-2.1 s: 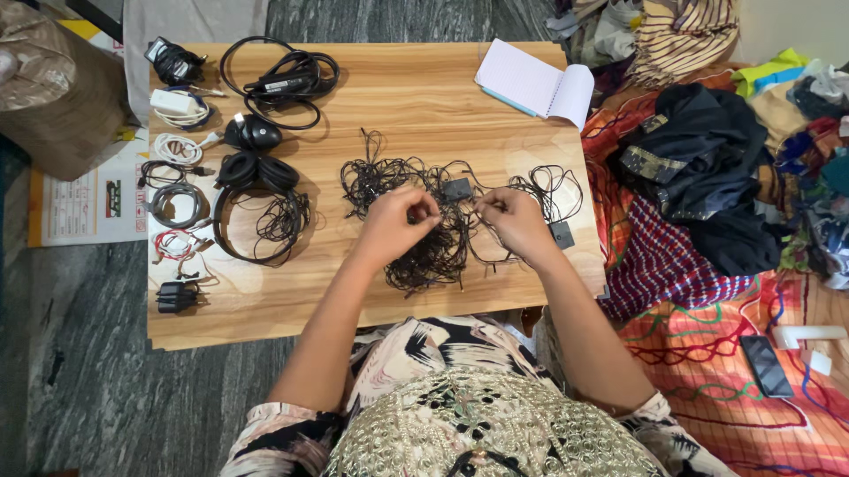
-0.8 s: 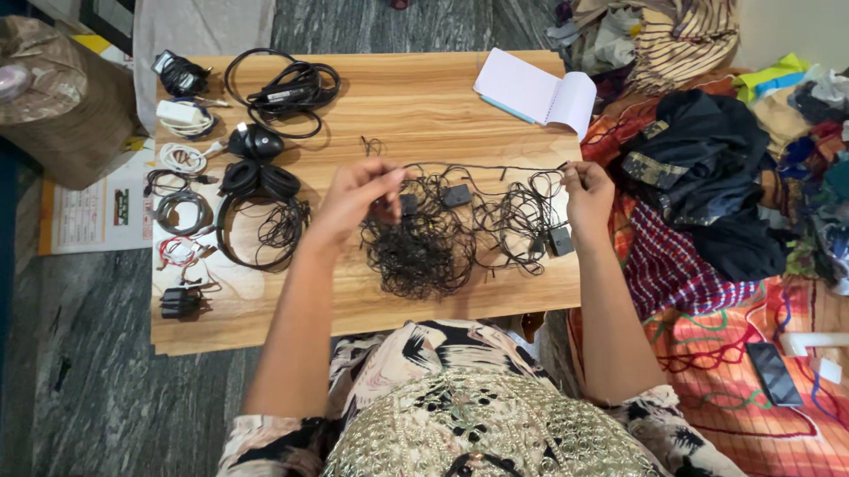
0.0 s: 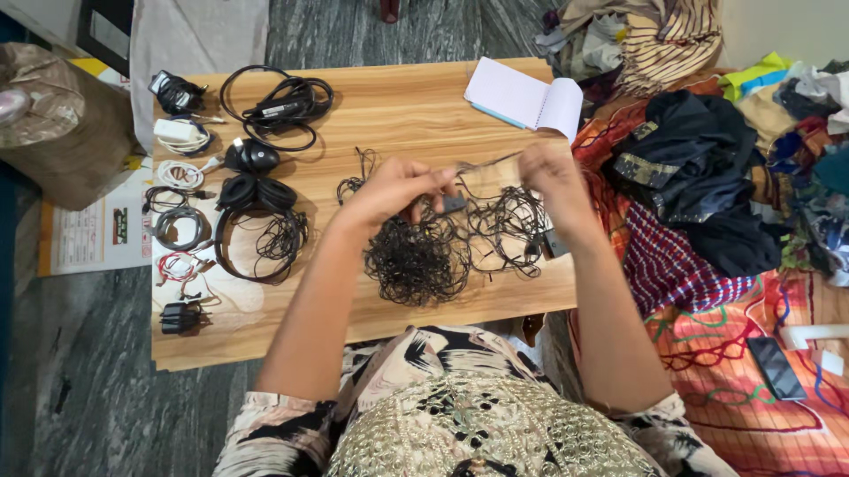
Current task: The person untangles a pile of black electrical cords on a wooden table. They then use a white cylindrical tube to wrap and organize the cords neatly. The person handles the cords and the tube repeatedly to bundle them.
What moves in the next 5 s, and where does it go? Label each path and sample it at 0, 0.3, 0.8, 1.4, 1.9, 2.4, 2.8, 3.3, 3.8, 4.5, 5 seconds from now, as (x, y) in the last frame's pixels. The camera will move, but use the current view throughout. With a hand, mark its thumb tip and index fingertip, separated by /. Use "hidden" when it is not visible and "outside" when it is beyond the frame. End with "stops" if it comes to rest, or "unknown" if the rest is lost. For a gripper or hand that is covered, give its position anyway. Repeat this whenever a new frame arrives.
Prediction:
large tangle of black cords: (414, 252) (412, 243) (416, 250) (412, 246) (420, 249) (393, 224) (361, 221) (320, 219) (339, 208) stops
small black cord bundle with adapter: (512, 228) (521, 225) (519, 228) (523, 224) (524, 224) (518, 214) (514, 224) (533, 225) (552, 231) stops
left hand: (451, 173)/(448, 197) (375, 174)/(382, 198) (436, 171)/(436, 190) (399, 165)/(398, 186) (458, 182)/(458, 193) (475, 277)/(475, 223) (410, 273)/(416, 225) (389, 237)/(385, 212) (486, 187)/(490, 189) (646, 229)/(655, 227) (717, 264)/(725, 266)
right hand: (524, 158)/(526, 176) (657, 140)/(643, 160) (534, 176)/(547, 150) (587, 132)/(576, 153) (544, 197)/(561, 163) (506, 212)/(499, 197) (509, 236)/(490, 214) (474, 224)/(467, 200) (493, 185)/(488, 183) (673, 258)/(666, 250) (740, 297)/(733, 287)

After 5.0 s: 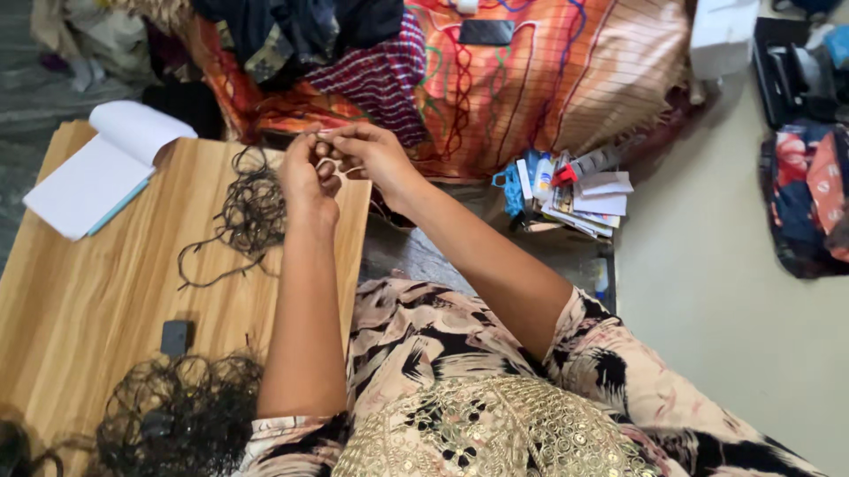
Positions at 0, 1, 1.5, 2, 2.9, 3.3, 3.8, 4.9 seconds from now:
white plastic tube with elbow: (467, 5) (467, 5) (467, 5) outside outside outside (124, 106) (226, 241)
left hand: (309, 137)/(315, 128) outside outside (281, 30)/(266, 15) (236, 106)/(228, 119) (219, 120)/(213, 132) (204, 166)/(190, 183) (205, 278)/(209, 292)
right hand: (340, 140)/(331, 140) outside outside (311, 2)/outside (274, 132)/(249, 95) (273, 134)/(231, 99) (271, 176)/(230, 152) (250, 253)/(206, 255)

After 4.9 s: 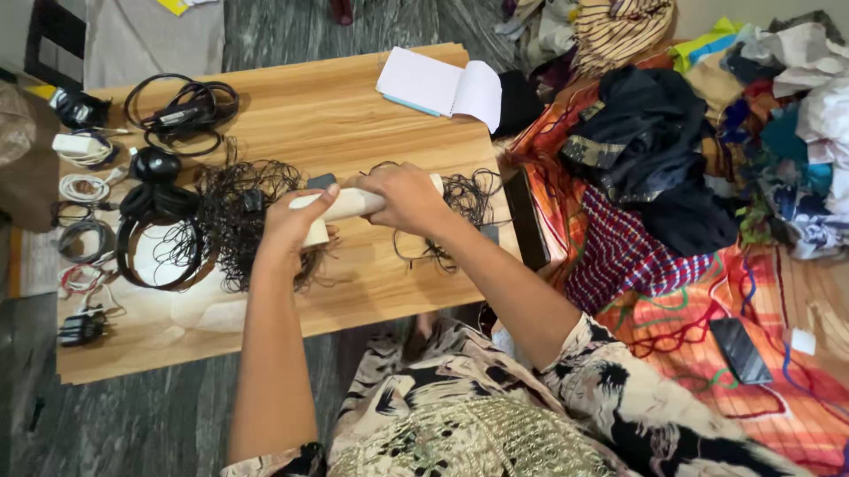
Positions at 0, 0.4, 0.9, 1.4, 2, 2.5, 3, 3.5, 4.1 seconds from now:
small black cord bundle with adapter: (462, 205) (462, 205) (398, 187) (374, 161) (381, 171) (288, 129) (176, 107) (285, 147) (355, 161)
white plastic tube with elbow: (361, 201) (330, 201) (272, 162) (282, 156) (281, 168) (308, 169) (309, 168) (265, 154) (289, 158)
left hand: (334, 194)/(326, 199) (299, 199)/(294, 208) (246, 182)/(244, 192) (259, 171)/(253, 185) (265, 185)/(258, 194) (292, 184)/(285, 190) (284, 176)/(280, 181) (241, 173)/(238, 181) (264, 176)/(262, 185)
right hand: (367, 217)/(352, 187) (431, 205)/(443, 159) (468, 206)/(474, 206) (381, 209)/(387, 206) (378, 197)/(381, 197) (356, 179)/(363, 165) (346, 164)/(337, 154) (402, 181)/(398, 161) (403, 181)/(406, 180)

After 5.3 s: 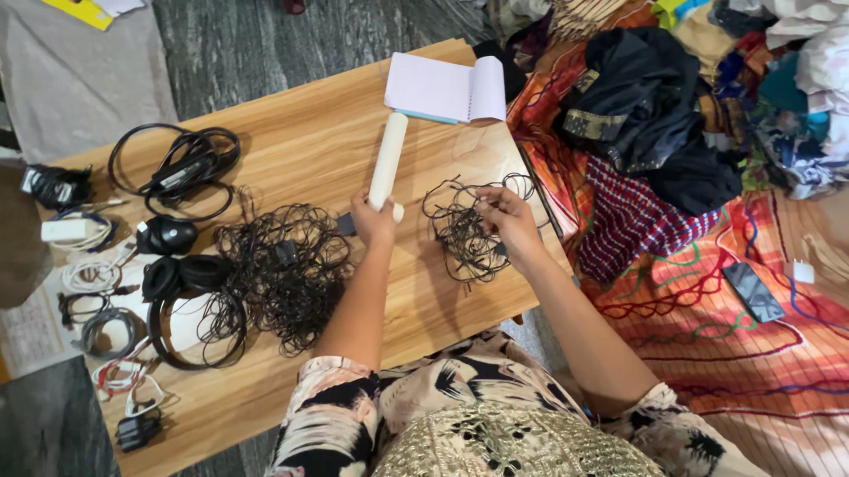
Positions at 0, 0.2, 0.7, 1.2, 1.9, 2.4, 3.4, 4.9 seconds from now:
small black cord bundle with adapter: (472, 228) (471, 226) (484, 234) (490, 238) (501, 249) (519, 284) (523, 279) (531, 281)
white plastic tube with elbow: (387, 162) (396, 154) (401, 190) stops
left hand: (392, 195)/(367, 187) (388, 191)/(368, 175) (448, 174)/(451, 187) (382, 230)/(360, 249) (368, 198)/(364, 210) (419, 155)/(401, 199) (394, 157)/(394, 205) (468, 203)/(450, 228)
right hand: (480, 209)/(478, 195) (479, 214)/(475, 203) (480, 208)/(474, 174) (503, 159)/(496, 169) (525, 179)/(525, 179) (602, 120)/(593, 156) (581, 120)/(589, 145) (468, 232)/(458, 228)

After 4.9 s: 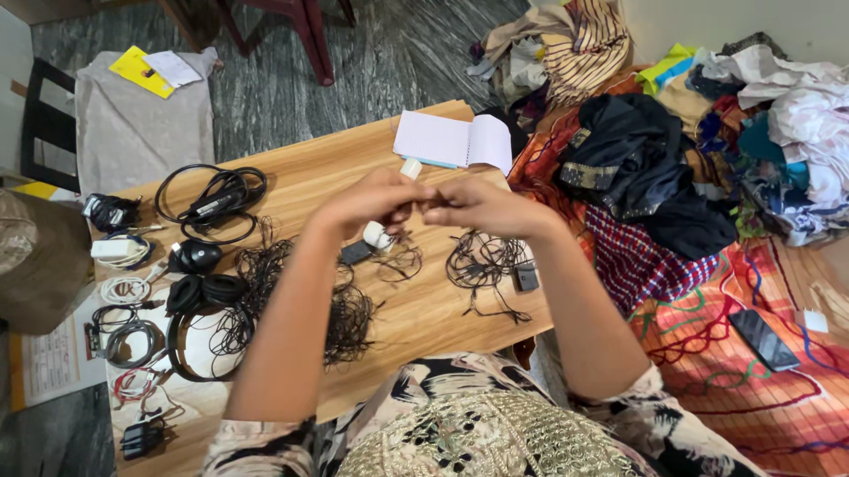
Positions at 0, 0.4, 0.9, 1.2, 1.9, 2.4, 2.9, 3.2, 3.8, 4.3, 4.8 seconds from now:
left hand: (432, 190)/(418, 212) (385, 206)/(383, 231) (302, 227)/(309, 240) (263, 177)/(278, 190) (437, 242)/(420, 218) (447, 231)/(436, 218) (361, 208)/(373, 196) (253, 188)/(270, 173) (240, 182)/(261, 175) (372, 259)/(359, 229) (375, 227)/(388, 242)
right hand: (431, 215)/(425, 214) (509, 144)/(516, 164) (535, 150)/(534, 170) (503, 174)/(502, 188) (464, 191)/(452, 197) (477, 175)/(466, 185) (503, 179)/(494, 184) (497, 222)/(503, 227) (426, 287)/(411, 263) (428, 252)/(422, 250) (498, 182)/(492, 182)

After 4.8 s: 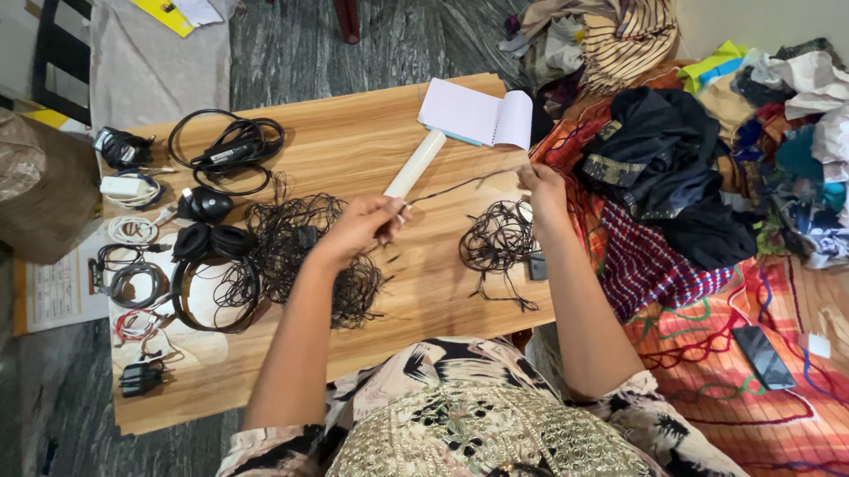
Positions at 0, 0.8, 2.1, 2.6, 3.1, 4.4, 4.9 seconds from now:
small black cord bundle with adapter: (503, 241) (505, 247) (503, 242) (514, 240) (499, 247) (506, 216) (517, 232)
white plastic tube with elbow: (415, 167) (415, 167) (415, 167) (415, 167) (415, 167) (440, 170) (417, 212)
left hand: (398, 202)/(409, 219) (417, 214)/(415, 230) (385, 217)/(391, 237) (417, 218)/(421, 231) (397, 222)/(401, 227) (413, 206)/(409, 181) (423, 225)/(413, 205)
right hand: (524, 170)/(517, 170) (469, 189)/(473, 211) (523, 179)/(522, 200) (439, 209)/(441, 231) (474, 198)/(477, 206) (455, 188)/(450, 187) (425, 204)/(422, 200)

